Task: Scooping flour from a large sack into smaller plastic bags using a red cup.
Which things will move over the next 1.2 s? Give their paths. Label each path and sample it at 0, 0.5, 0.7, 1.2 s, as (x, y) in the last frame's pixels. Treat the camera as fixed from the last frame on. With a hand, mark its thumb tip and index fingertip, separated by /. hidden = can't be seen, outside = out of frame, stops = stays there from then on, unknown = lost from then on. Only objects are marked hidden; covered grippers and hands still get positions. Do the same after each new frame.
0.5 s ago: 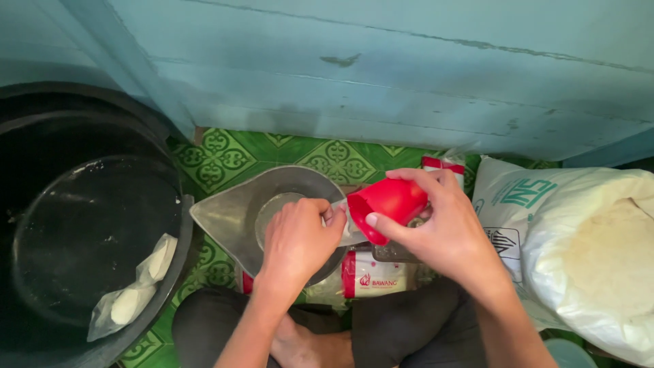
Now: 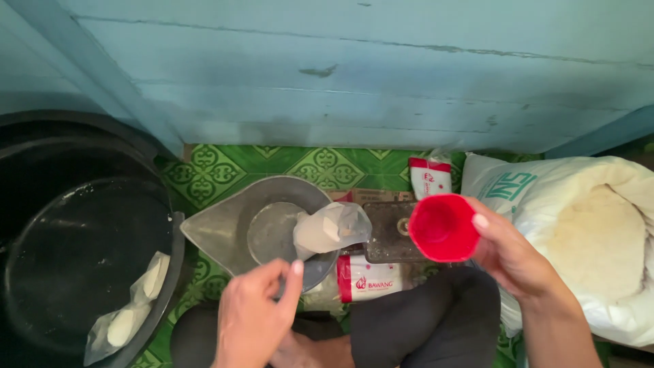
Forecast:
red plastic cup: (445, 228) (555, 273) (578, 296) (578, 308)
left hand: (295, 270)/(283, 293) (268, 338)/(266, 348) (267, 310)/(259, 311) (303, 341)/(287, 364)
right hand: (477, 221)/(441, 203) (610, 272)/(558, 250) (639, 303)/(580, 277) (629, 319)/(584, 299)

